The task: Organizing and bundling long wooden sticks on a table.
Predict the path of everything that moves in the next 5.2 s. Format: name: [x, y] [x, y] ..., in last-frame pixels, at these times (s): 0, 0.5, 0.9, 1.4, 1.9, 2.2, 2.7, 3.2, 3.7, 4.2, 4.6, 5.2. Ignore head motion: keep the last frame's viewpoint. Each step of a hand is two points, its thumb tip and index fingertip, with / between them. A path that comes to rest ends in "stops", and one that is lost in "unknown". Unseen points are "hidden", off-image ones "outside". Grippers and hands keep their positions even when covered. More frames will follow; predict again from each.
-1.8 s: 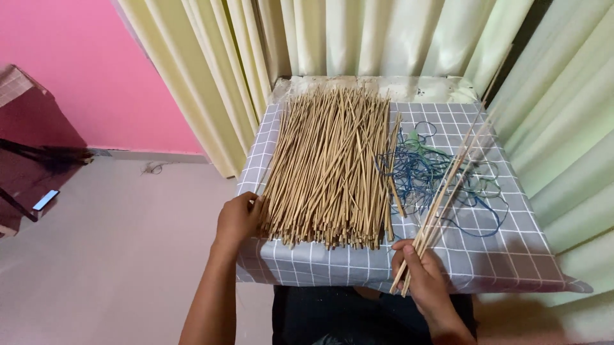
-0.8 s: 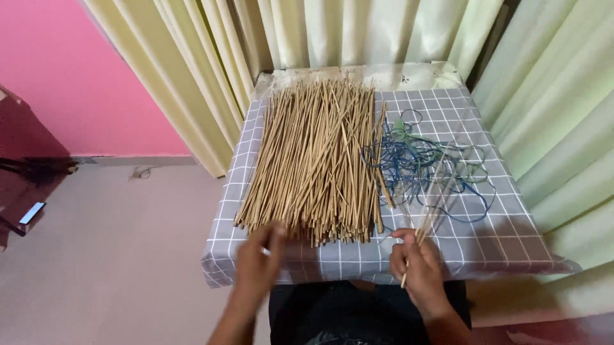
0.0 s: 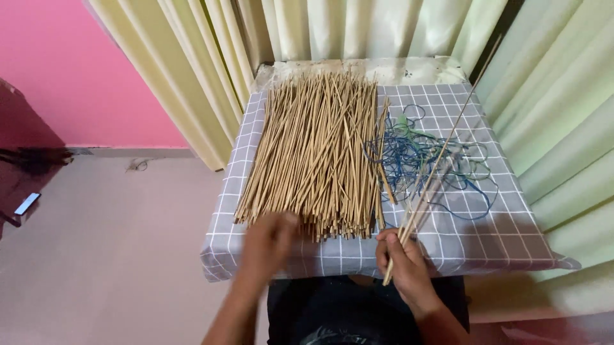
small bunch of thin wooden sticks: [434, 174] [407, 192] [417, 196] [429, 189] hidden hidden hidden hidden hidden hidden hidden hidden
left hand: [294, 220]/[295, 229] [374, 279]/[371, 291] [364, 275]/[359, 283] [351, 278]/[356, 279] [245, 199]/[241, 199] [248, 202]/[252, 201] [292, 237]/[299, 232] [293, 229]/[308, 243] [247, 159]/[247, 165] [282, 158]/[268, 176] [279, 157]/[266, 171] [284, 161]/[278, 160]
right hand: [391, 235]/[377, 241] [369, 241]/[361, 251] [364, 249]/[356, 258] [374, 252]/[360, 242] [421, 231]/[399, 221] [414, 233]/[395, 225] [391, 248]/[381, 258] [350, 278]/[337, 271] [433, 221]/[427, 217] stops

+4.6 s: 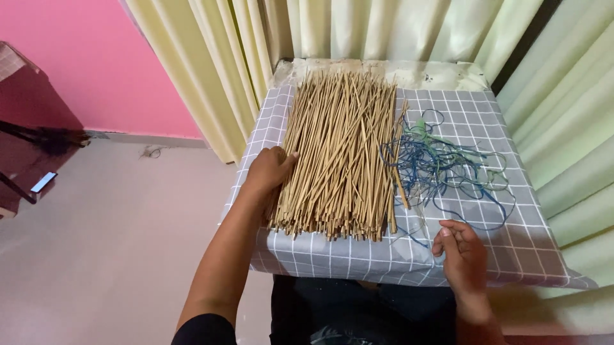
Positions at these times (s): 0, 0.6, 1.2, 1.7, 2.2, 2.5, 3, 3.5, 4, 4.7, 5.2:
bundle of long wooden sticks: hidden hidden hidden hidden hidden hidden [279, 147] [280, 147] [276, 128] [252, 92] [323, 120]
left hand: [296, 153]/[281, 167] [301, 158]/[294, 156] [309, 149]/[297, 148] [293, 157]/[284, 160] [293, 154]/[283, 164] [297, 154]/[285, 158] [292, 150]/[287, 156] [284, 153]/[280, 163] [279, 138]/[268, 136] [267, 143]/[272, 150] [334, 162]/[345, 178]
right hand: [445, 229]/[439, 225] [445, 228]/[438, 225] [444, 231]/[437, 227] [444, 232]/[438, 229] [448, 233]/[440, 230] [450, 233]/[442, 229] [451, 234]/[442, 229] [451, 233]/[443, 229] [452, 233]/[445, 227] [453, 235]/[446, 229] [414, 232]/[397, 229]

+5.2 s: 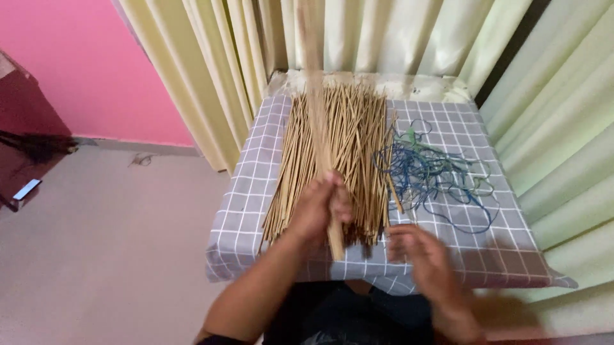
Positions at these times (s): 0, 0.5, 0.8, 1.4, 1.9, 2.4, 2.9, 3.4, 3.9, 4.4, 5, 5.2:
bundle of long wooden sticks: [319, 129] [372, 143] [345, 144] [403, 143] [384, 152] [401, 153] [399, 165] [395, 173] [377, 166] [391, 168] [387, 158] [398, 159]
left hand: [329, 169]/[340, 183] [381, 221]/[390, 210] [360, 213]/[368, 218] [378, 231]/[387, 238] [367, 228]/[377, 231] [382, 235]/[383, 246] [376, 232]/[380, 241] [371, 250]/[379, 261] [361, 249]/[362, 263] [388, 235]/[385, 239] [395, 240]/[390, 243] [377, 231]/[386, 235]
right hand: [406, 236]/[390, 233] [374, 235]/[366, 218] [381, 243]/[371, 251] [383, 225]/[375, 225] [429, 222]/[420, 219] [390, 226]/[388, 225] [412, 226]/[401, 221] [420, 229]/[402, 223] [414, 233]/[402, 223] [409, 216]/[398, 205] [403, 224]/[393, 214] [423, 220]/[413, 217]

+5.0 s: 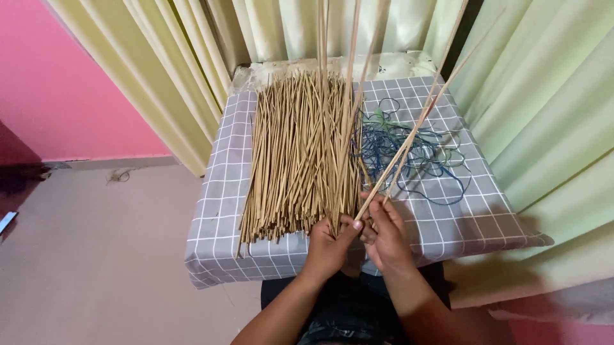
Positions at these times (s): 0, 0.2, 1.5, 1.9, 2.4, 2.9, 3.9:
bundle of long wooden sticks: [350, 139] [359, 138] [355, 139] [354, 135] [358, 132] [429, 153] [457, 154]
left hand: [365, 220]/[362, 224] [347, 213]/[357, 216] [339, 218]/[343, 212] [337, 217]/[350, 216] [339, 216]/[351, 217] [344, 218]/[354, 215] [347, 223]/[357, 234]
right hand: [375, 203]/[365, 194] [393, 195]/[384, 194] [393, 198]/[381, 196] [426, 188]/[420, 182] [422, 195]/[411, 190] [398, 202]/[381, 200] [389, 195]/[386, 208]

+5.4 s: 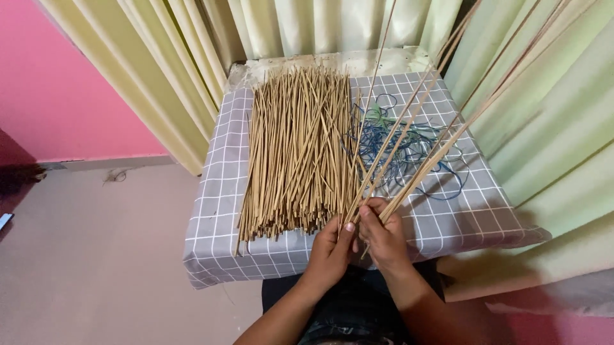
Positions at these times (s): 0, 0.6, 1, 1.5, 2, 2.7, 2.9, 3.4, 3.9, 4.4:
bundle of long wooden sticks: [446, 149] [466, 175] [466, 154] [460, 142] [462, 143] [472, 142] [488, 152] [486, 138] [461, 153] [472, 167]
left hand: [353, 225]/[356, 238] [358, 226]/[368, 233] [356, 227]/[363, 237] [353, 227]/[360, 237] [354, 226]/[364, 231] [350, 226]/[362, 231] [345, 225]/[358, 229] [347, 225]/[361, 228] [355, 226]/[358, 242] [345, 222]/[354, 235]
right hand: [363, 209]/[360, 209] [396, 202]/[386, 202] [379, 203]/[372, 198] [366, 207]/[367, 207] [372, 203]/[373, 207] [393, 194]/[380, 196] [420, 167]/[405, 180] [416, 176]/[420, 197] [363, 208]/[359, 206] [382, 200]/[373, 203]

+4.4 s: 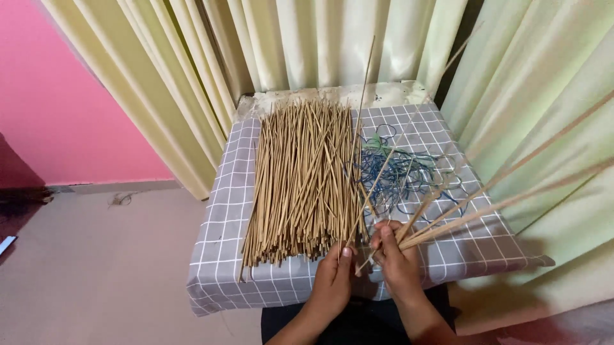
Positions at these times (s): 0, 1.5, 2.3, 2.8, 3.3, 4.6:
bundle of long wooden sticks: [470, 196] [464, 188] [466, 206] [490, 206] [477, 169] [497, 191]
left hand: [349, 249]/[358, 262] [363, 260]/[373, 272] [387, 285]/[382, 266] [385, 302]/[377, 281] [255, 216]/[253, 216] [258, 202]/[255, 202]
right hand: [385, 227]/[376, 230] [381, 231]/[376, 232] [384, 239]/[377, 258] [440, 226]/[434, 255] [423, 211]/[418, 239] [434, 213]/[430, 237]

